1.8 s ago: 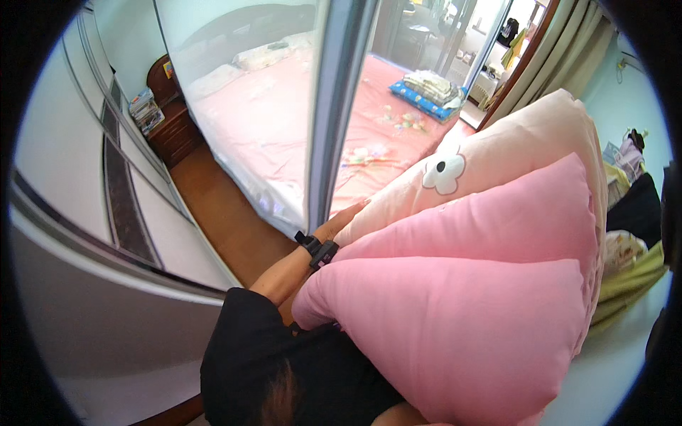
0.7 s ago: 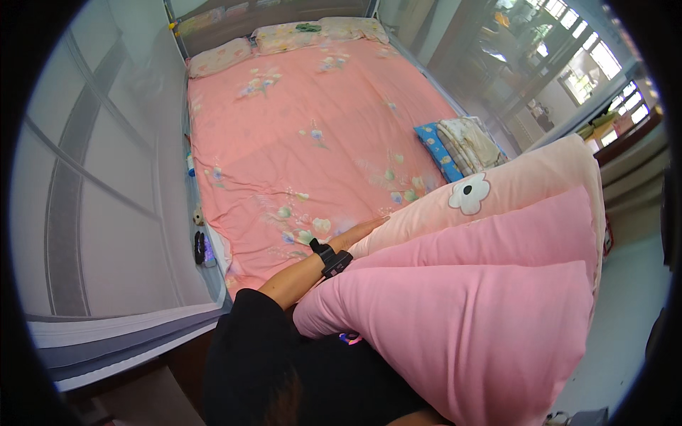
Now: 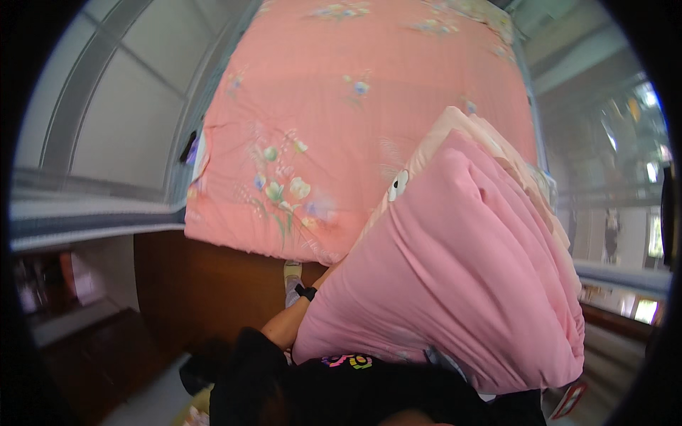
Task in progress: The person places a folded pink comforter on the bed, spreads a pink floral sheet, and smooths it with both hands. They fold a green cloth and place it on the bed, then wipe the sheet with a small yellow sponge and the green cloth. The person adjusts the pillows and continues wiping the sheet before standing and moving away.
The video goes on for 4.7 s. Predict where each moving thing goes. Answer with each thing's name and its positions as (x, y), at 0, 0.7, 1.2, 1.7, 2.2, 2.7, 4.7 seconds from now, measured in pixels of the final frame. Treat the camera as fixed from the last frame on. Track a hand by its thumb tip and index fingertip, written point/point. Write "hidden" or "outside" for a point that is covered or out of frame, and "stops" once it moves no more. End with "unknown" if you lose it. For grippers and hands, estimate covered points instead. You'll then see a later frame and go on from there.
folded pink and cream comforter: (453, 261) (437, 194) (444, 198) stops
pink floral bed sheet: (357, 96) (357, 96) (320, 90) (316, 92) (315, 90) (309, 87) (322, 114)
left hand: (358, 249)/(369, 251) (347, 250)/(350, 249) (212, 228)/(212, 226) (203, 211)/(198, 210) (183, 217)/(181, 218) (216, 153)/(205, 150) (205, 245)/(205, 238)

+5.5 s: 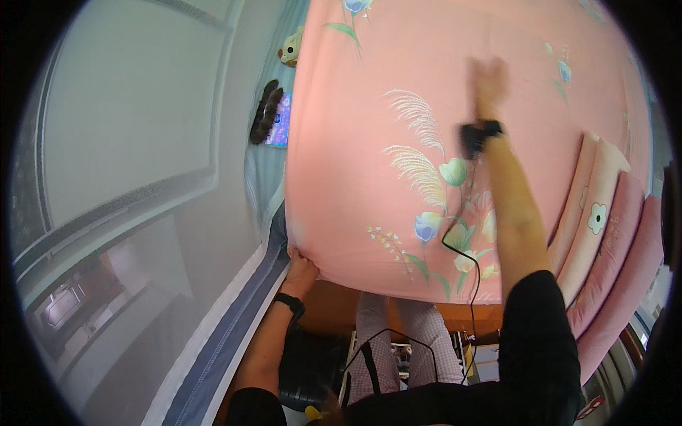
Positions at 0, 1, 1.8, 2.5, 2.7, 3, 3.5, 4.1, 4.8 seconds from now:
pink floral bed sheet: (490, 96) (459, 162) (524, 64) (516, 61) (523, 59) (509, 71) (535, 53) (533, 58) (532, 41)
left hand: (308, 269)/(308, 265) (377, 234)/(382, 207) (330, 239)/(321, 198) (368, 186)/(364, 184) (514, 128)/(517, 116) (567, 110)/(574, 100) outside outside outside
right hand: (471, 65)/(494, 62) (310, 321)/(309, 307) (537, 152)/(548, 150) (517, 153)/(530, 146) (514, 156)/(529, 150) (511, 164)/(528, 157) (515, 168)/(531, 161) (510, 173)/(527, 168) (593, 99)/(592, 102)

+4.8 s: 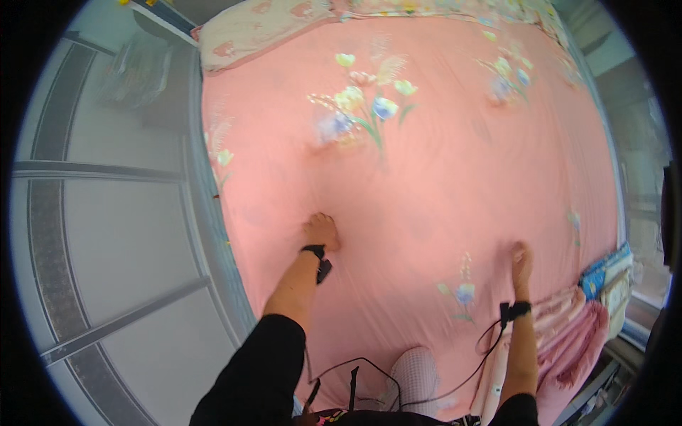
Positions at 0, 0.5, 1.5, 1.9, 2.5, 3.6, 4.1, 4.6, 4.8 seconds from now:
pink floral bed sheet: (437, 229) (427, 198) (387, 153) (358, 121) (342, 87) (366, 51) (315, 73) stops
left hand: (332, 240)/(324, 222) (335, 251)/(323, 236) (425, 182)/(429, 164) (217, 155)/(206, 151) (250, 87)/(245, 73) (250, 97)/(249, 96) (249, 98)/(248, 96) (248, 94)/(248, 91) (246, 91)/(246, 88)
right hand: (514, 248)/(517, 242) (344, 127)/(340, 116) (440, 105)/(451, 91) (441, 99)/(453, 86) (446, 100)/(455, 87) (314, 63)/(321, 55) (328, 50)/(330, 45) (326, 37)/(324, 33) (279, 45)/(274, 40)

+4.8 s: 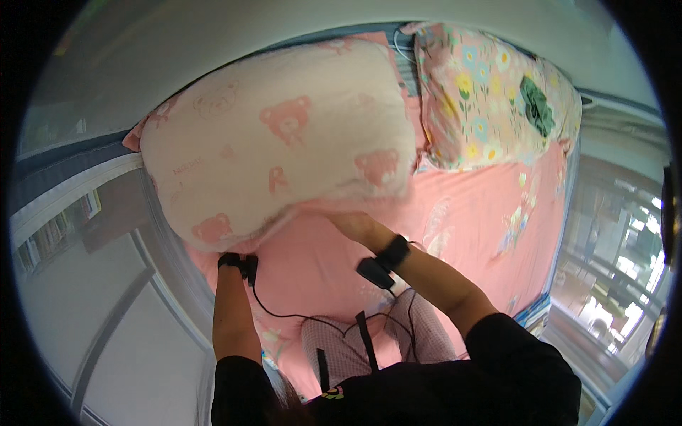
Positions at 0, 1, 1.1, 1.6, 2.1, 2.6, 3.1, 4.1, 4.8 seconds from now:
pink floral bed sheet: (437, 250) (437, 250) (442, 312) (442, 297) (459, 284) (473, 249) (481, 248) (463, 251) (461, 273)
pink bear-print pillow: (277, 138) (383, 227) (383, 227) (383, 227) (383, 227) (383, 227) (383, 227) (383, 227) (358, 184)
left hand: (240, 219)/(232, 202) (231, 199)/(220, 179) (229, 199)/(217, 179) (237, 200)/(224, 180) (238, 201)/(227, 182) (187, 193)/(179, 171) (144, 158)/(143, 159) (168, 151)/(155, 147) (285, 245)/(264, 233)
right hand: (325, 219)/(314, 203) (398, 143)/(391, 122) (391, 108)/(386, 86) (412, 107)/(415, 103) (414, 77)/(411, 75) (377, 88)/(372, 87) (373, 96)/(370, 97) (380, 77)/(379, 72) (428, 134)/(451, 123)

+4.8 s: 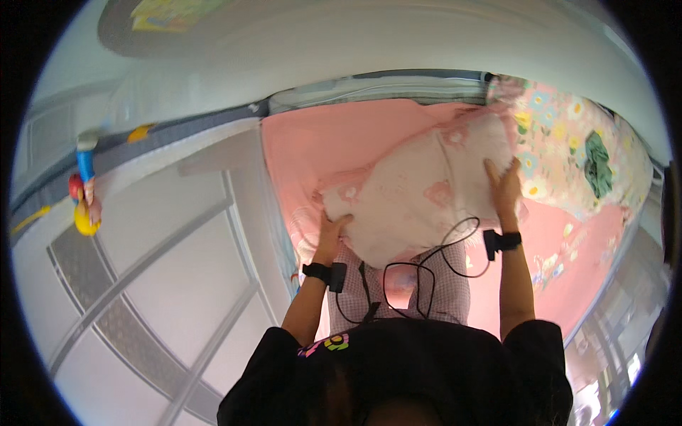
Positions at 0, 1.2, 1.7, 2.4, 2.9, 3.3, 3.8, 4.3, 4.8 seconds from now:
pink bear-print pillow: (421, 186) (363, 140) (378, 134) stops
green sleeveless top: (598, 164) (598, 164) (598, 164) (598, 164) (598, 164) (596, 165) (608, 284) (584, 302) (575, 291)
left hand: (352, 215)/(339, 201) (341, 161)/(341, 140) (334, 160)/(337, 140) (317, 165)/(316, 155) (331, 153)/(328, 133) (349, 147)/(347, 123) (482, 192)/(482, 182) (580, 307)/(588, 299) (604, 318)/(604, 311)
right hand: (487, 162)/(512, 158) (527, 201)/(536, 192) (524, 198)/(535, 192) (521, 200)/(528, 194) (532, 205)/(538, 193) (600, 189)/(607, 186) (643, 292)/(640, 281) (614, 323)/(615, 309) (607, 308)/(609, 298)

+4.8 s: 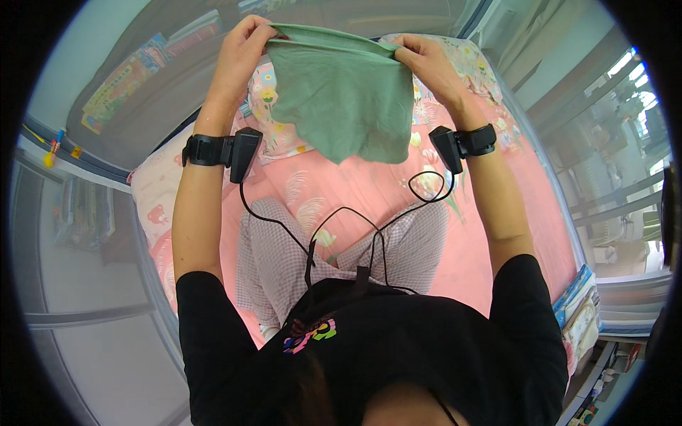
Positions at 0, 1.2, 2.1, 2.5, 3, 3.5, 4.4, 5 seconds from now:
green sleeveless top: (343, 94) (360, 122) (306, 94) (304, 66) (305, 87) (311, 128) (311, 117) (310, 118)
left hand: (269, 28)/(276, 31) (292, 96)/(290, 90) (234, 65)/(227, 65) (243, 19)/(237, 18) (266, 125)/(263, 116) (282, 181)/(279, 175) (281, 136)/(266, 135) (276, 145)/(276, 145)
right hand: (397, 55)/(392, 56) (411, 38)/(401, 38) (377, 48)/(383, 53) (363, 0)/(364, 2) (376, 109)/(375, 102) (379, 157)/(378, 152) (348, 120)/(359, 119) (350, 109)/(353, 110)

